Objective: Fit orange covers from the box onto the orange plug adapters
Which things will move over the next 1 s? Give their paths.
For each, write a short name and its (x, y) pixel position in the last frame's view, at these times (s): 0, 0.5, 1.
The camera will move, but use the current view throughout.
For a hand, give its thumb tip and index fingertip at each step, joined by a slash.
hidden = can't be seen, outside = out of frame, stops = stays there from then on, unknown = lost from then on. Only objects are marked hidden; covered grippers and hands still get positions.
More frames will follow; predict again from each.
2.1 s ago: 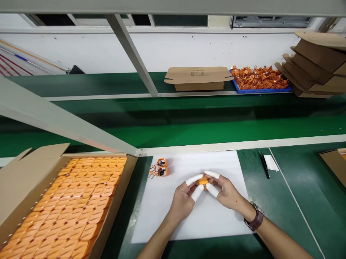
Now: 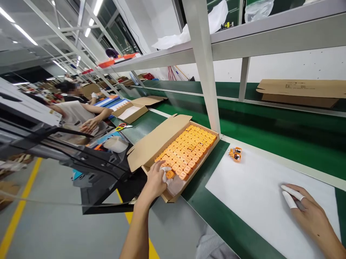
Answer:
left hand: (166, 179)/(168, 175) (171, 170)/(171, 160) (238, 161)/(239, 158)

